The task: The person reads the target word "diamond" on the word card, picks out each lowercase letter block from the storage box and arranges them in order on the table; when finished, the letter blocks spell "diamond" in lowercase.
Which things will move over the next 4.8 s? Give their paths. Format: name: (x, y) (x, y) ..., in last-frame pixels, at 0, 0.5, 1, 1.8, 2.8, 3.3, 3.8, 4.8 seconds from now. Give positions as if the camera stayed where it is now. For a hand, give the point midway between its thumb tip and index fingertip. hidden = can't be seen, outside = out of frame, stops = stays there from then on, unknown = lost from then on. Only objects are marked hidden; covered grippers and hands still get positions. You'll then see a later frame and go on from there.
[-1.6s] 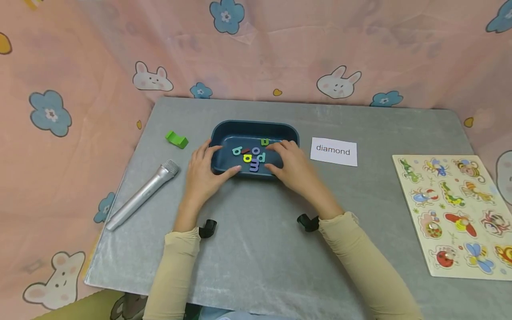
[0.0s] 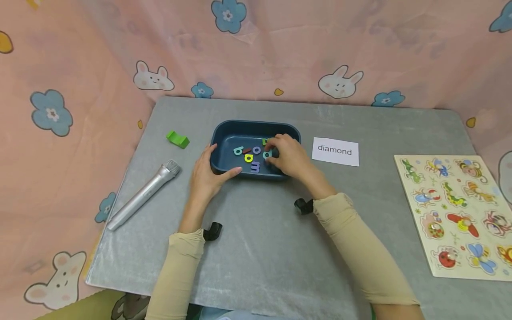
teal letter d: (267, 155) (304, 147) (316, 162) (311, 172) stops
right hand: (273, 157) (308, 149) (321, 163) (317, 173) (283, 152) (259, 155) (254, 156) (259, 154)

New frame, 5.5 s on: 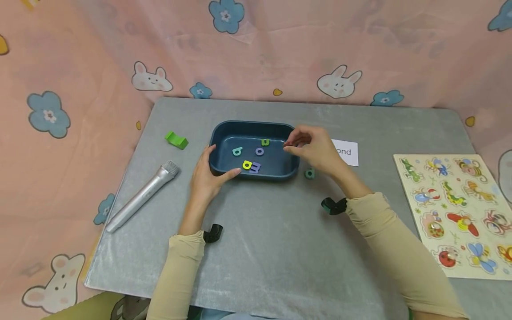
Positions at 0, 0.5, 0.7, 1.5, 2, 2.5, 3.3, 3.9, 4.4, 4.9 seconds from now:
dark red letter i: (286, 144) (315, 149) (316, 152) (319, 170) stops
yellow letter a: (247, 164) (247, 164) (247, 164) (247, 164) (247, 164) (247, 164) (247, 164) (247, 164) (246, 163) (248, 151)
right hand: (293, 147) (320, 151) (323, 153) (324, 171) (324, 170) (314, 147) (255, 153) (250, 159) (251, 162) (254, 150)

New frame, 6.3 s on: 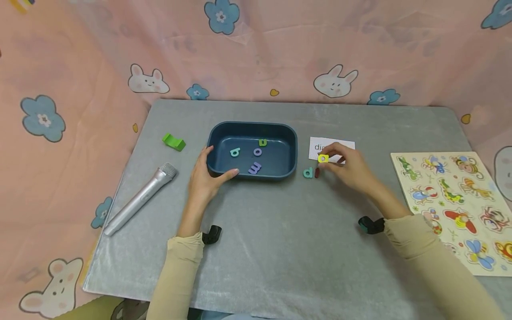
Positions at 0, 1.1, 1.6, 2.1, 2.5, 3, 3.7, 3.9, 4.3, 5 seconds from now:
yellow letter a: (323, 158) (326, 173) stops
purple letter m: (254, 168) (254, 168) (254, 168) (254, 168) (254, 168) (254, 169) (254, 165) (255, 165) (257, 151) (306, 156)
right hand: (326, 161) (325, 167) (298, 155) (270, 162) (267, 165) (261, 168) (262, 167) (264, 163) (263, 153) (309, 156)

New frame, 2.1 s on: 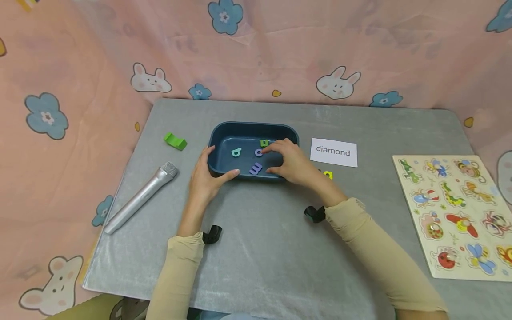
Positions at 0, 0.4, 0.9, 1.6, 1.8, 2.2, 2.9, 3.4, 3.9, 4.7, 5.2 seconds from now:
purple letter m: (256, 169) (256, 169) (256, 169) (255, 166) (257, 166) (259, 152) (307, 157) (340, 172) (340, 177) stops
right hand: (271, 163) (268, 166) (262, 168) (263, 167) (265, 164) (265, 154) (311, 157) (344, 171) (346, 175) (329, 159) (283, 152)

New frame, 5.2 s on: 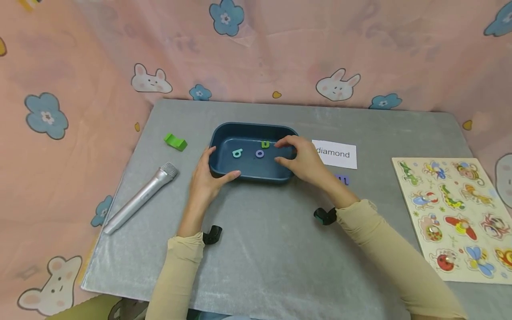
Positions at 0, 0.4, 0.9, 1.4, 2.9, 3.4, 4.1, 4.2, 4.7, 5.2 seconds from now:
lavender letter o: (260, 154) (260, 154) (260, 154) (260, 156) (304, 147) (343, 159) (357, 180) stops
right hand: (283, 153) (267, 157) (264, 156) (264, 157) (308, 145) (346, 161) (358, 181) (358, 181) (346, 172) (292, 156)

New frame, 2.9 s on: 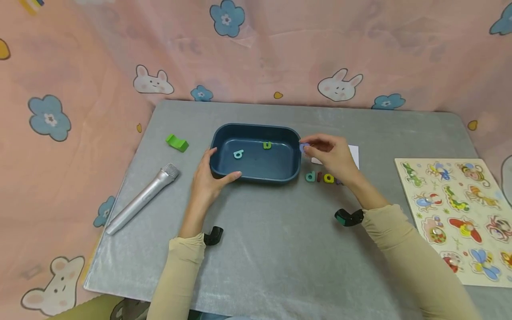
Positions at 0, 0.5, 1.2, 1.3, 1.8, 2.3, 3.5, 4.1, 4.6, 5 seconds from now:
lavender letter o: (305, 148) (345, 159) (359, 181) stops
green letter n: (267, 145) (267, 145) (267, 145) (267, 145) (267, 145) (267, 145) (264, 154) (261, 151) (279, 141) (298, 145)
right hand: (309, 146) (348, 162) (361, 182) (360, 182) (348, 172) (293, 157) (268, 154) (264, 153) (279, 144) (301, 142)

